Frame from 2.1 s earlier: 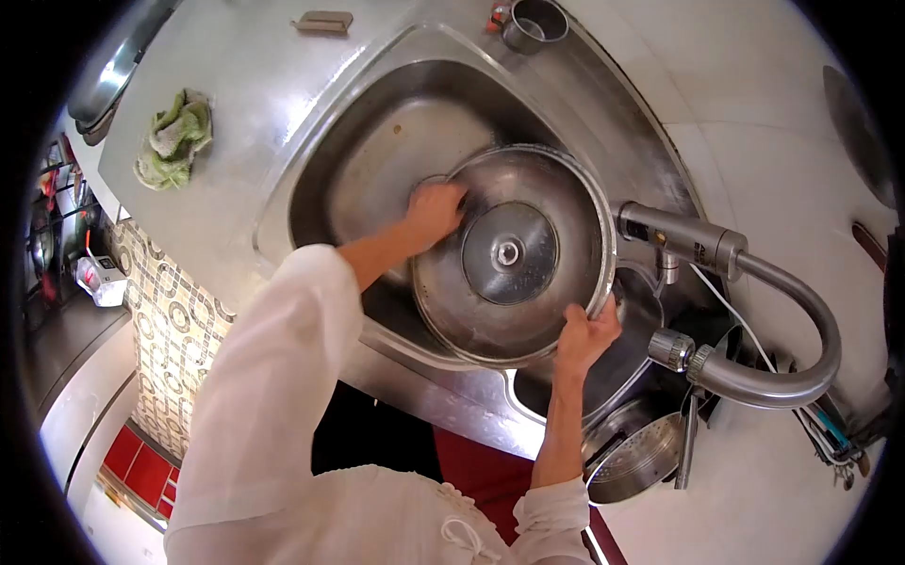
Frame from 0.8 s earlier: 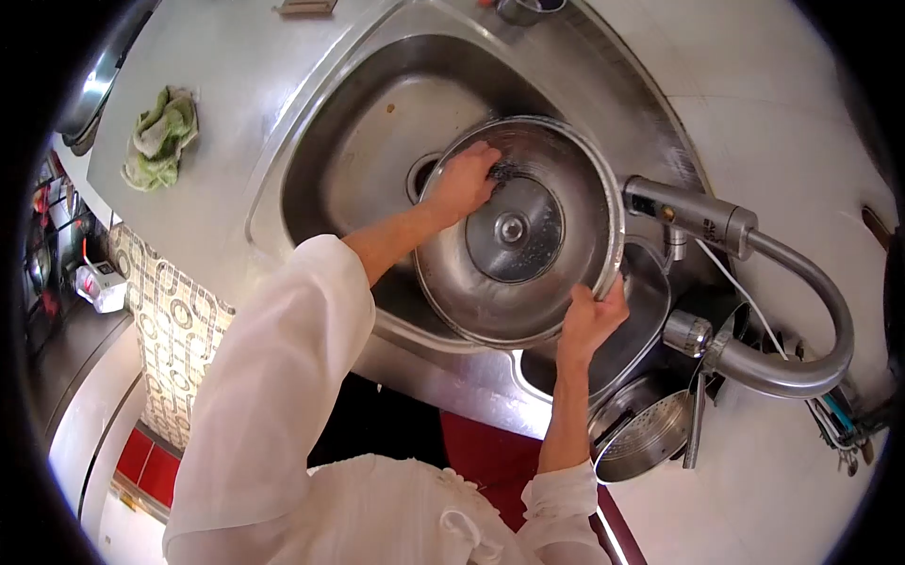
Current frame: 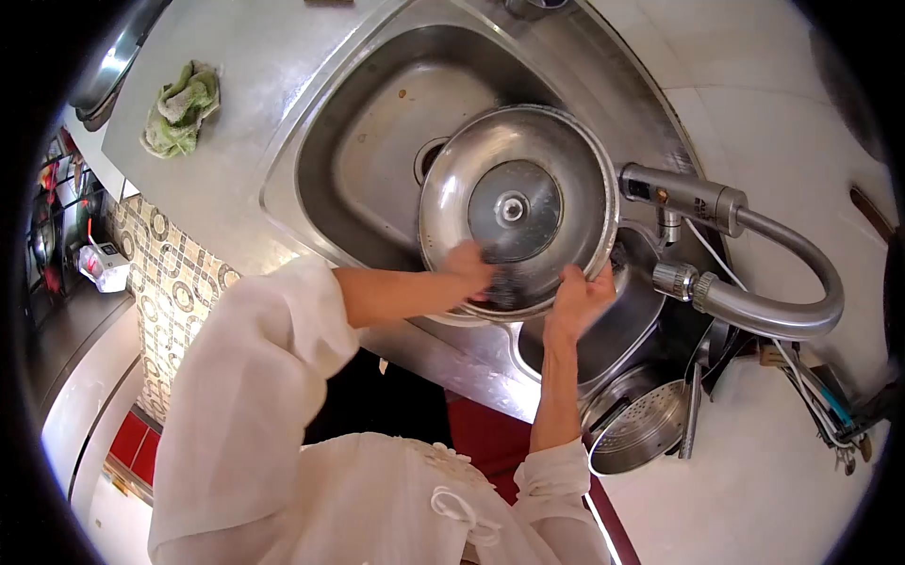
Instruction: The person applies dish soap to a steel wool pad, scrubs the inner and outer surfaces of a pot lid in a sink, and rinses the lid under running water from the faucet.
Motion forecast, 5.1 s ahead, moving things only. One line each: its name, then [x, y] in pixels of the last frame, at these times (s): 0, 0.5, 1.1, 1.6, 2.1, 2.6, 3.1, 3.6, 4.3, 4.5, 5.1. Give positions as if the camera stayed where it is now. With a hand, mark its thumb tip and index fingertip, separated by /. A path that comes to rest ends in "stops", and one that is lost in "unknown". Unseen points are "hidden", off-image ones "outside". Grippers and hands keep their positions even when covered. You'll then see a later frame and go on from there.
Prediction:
round steel pot lid with glass center: [516, 210] [516, 209] [513, 207] [511, 207] [481, 184] [474, 184] [483, 208] [480, 210] [470, 210] [463, 211] [482, 198]
steel wool pad: [498, 287] [482, 223] [513, 170] [550, 229] [548, 231] [547, 233] [546, 235] hidden hidden hidden [430, 193]
left hand: [498, 263]/[485, 263] [474, 228]/[487, 215] [504, 184]/[508, 171] [533, 226]/[543, 209] [577, 235]/[540, 174] [533, 246]/[519, 188] [542, 275]/[540, 219] [535, 281]/[534, 224] [519, 287]/[517, 241] [510, 288]/[511, 243] [450, 216]/[439, 183]
right hand: [570, 268]/[580, 245] [569, 268]/[578, 245] [570, 266]/[581, 244] [569, 267]/[579, 242] [516, 239]/[544, 214] [667, 249]/[651, 234] [671, 234]/[675, 248] [692, 240]/[700, 251] [572, 194]/[575, 197] [594, 208]/[595, 210] [552, 233]/[576, 213]

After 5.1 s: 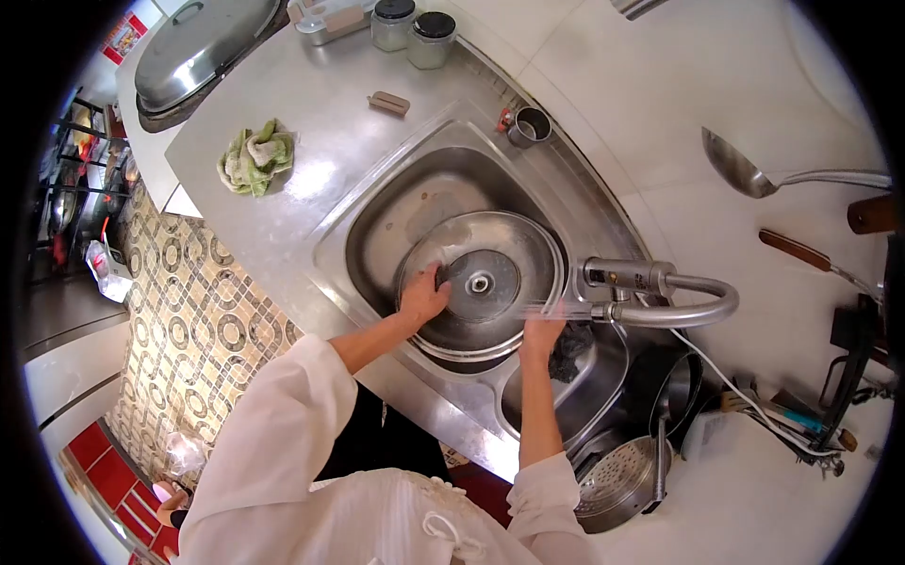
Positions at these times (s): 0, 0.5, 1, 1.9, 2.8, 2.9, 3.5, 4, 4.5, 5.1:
round steel pot lid with glass center: [478, 284] [480, 284] [466, 291] [482, 284] [485, 274] [482, 275] [461, 276] [450, 278] [454, 275] [457, 275]
steel wool pad: [440, 275] [494, 233] [477, 237] [546, 259] [504, 204] [500, 205] [529, 250] [534, 306] [524, 256] [490, 215]
left hand: [454, 295]/[447, 270] [499, 267]/[509, 238] [473, 268]/[483, 240] [531, 263]/[544, 246] [498, 217]/[507, 198] [491, 217]/[500, 195] [512, 267]/[518, 250] [513, 304]/[526, 285] [511, 274]/[514, 254] [493, 240]/[487, 219]
right hand: [530, 312]/[549, 297] [527, 317]/[540, 305] [515, 329]/[525, 320] [525, 321]/[545, 309] [519, 327]/[528, 319] [519, 331]/[526, 325] [512, 320]/[524, 296] [510, 312]/[518, 313] [509, 302]/[521, 307] [514, 317]/[521, 326]

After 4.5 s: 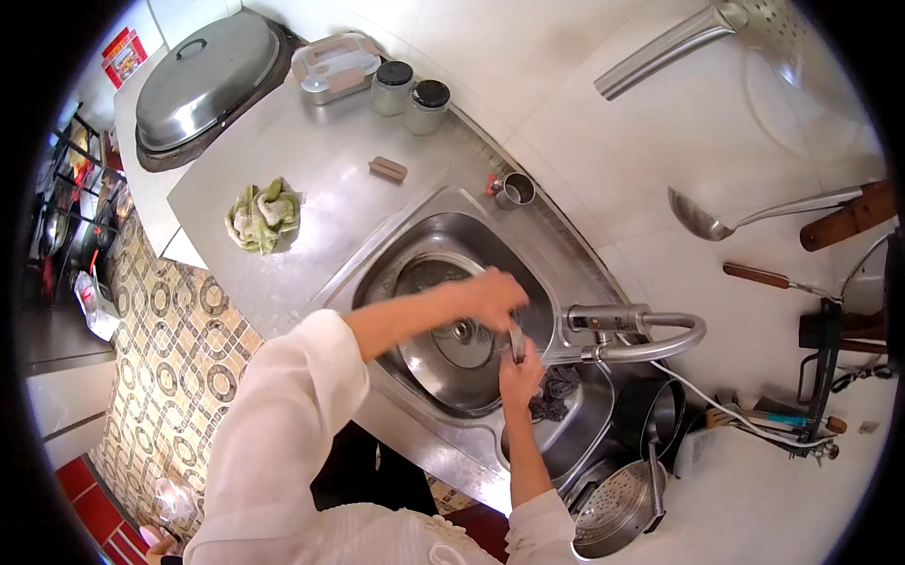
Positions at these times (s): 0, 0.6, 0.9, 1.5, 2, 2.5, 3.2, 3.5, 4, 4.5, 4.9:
round steel pot lid with glass center: [455, 331] [456, 331] [453, 337] [474, 337] [448, 328] [454, 325] [467, 352] [470, 351] [482, 343] [486, 341] [496, 312]
steel wool pad: [518, 311] [489, 279] [521, 349] [489, 341] hidden hidden hidden hidden hidden hidden hidden
left hand: [508, 328]/[508, 309] [491, 299]/[484, 280] [507, 358]/[515, 336] [492, 343]/[490, 327] [463, 310]/[460, 306] [426, 327]/[436, 318] [473, 330]/[472, 320] [485, 335]/[482, 326] [513, 354]/[502, 335] [518, 337]/[493, 310] [462, 255]/[441, 250]
right hand: [506, 352]/[516, 355] [510, 365]/[516, 372] [497, 367]/[505, 376] [512, 371]/[520, 367] [466, 378]/[474, 345] [481, 377]/[486, 365] [532, 364]/[548, 357] [523, 351]/[526, 349] [530, 364]/[527, 361] [536, 349]/[533, 349] [546, 345]/[541, 343]

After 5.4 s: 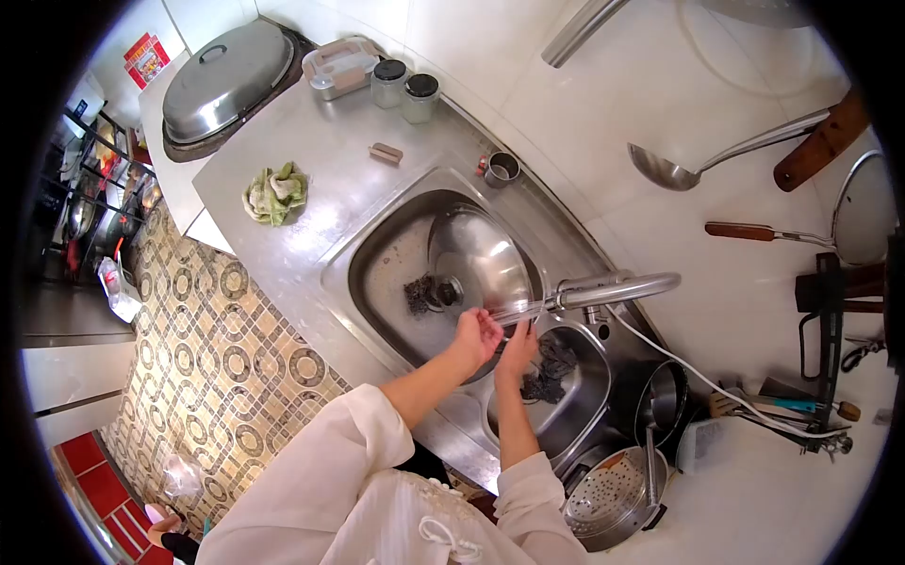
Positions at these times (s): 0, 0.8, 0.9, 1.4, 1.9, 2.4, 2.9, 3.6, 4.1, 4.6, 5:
round steel pot lid with glass center: [478, 268] [472, 290] [471, 297] [470, 302] [461, 301] [469, 302] [453, 296] [446, 300] [461, 295] [433, 309] [439, 313]
left hand: [476, 311]/[483, 315] [518, 301]/[520, 283] [518, 296]/[516, 270] [509, 293]/[507, 261] [461, 253]/[446, 244] [457, 286]/[447, 273] [434, 309]/[428, 290] [428, 323]/[424, 306] [470, 303]/[475, 284] [451, 292]/[453, 276] [450, 296]/[457, 285]
right hand: [526, 315]/[521, 315] [499, 329]/[491, 319] [504, 328]/[497, 317] [504, 321]/[498, 321] [500, 339]/[492, 340] [515, 330]/[503, 327] [498, 340]/[497, 339] [502, 328]/[502, 327] [519, 343]/[510, 340] [493, 345]/[486, 342] [506, 331]/[496, 329]

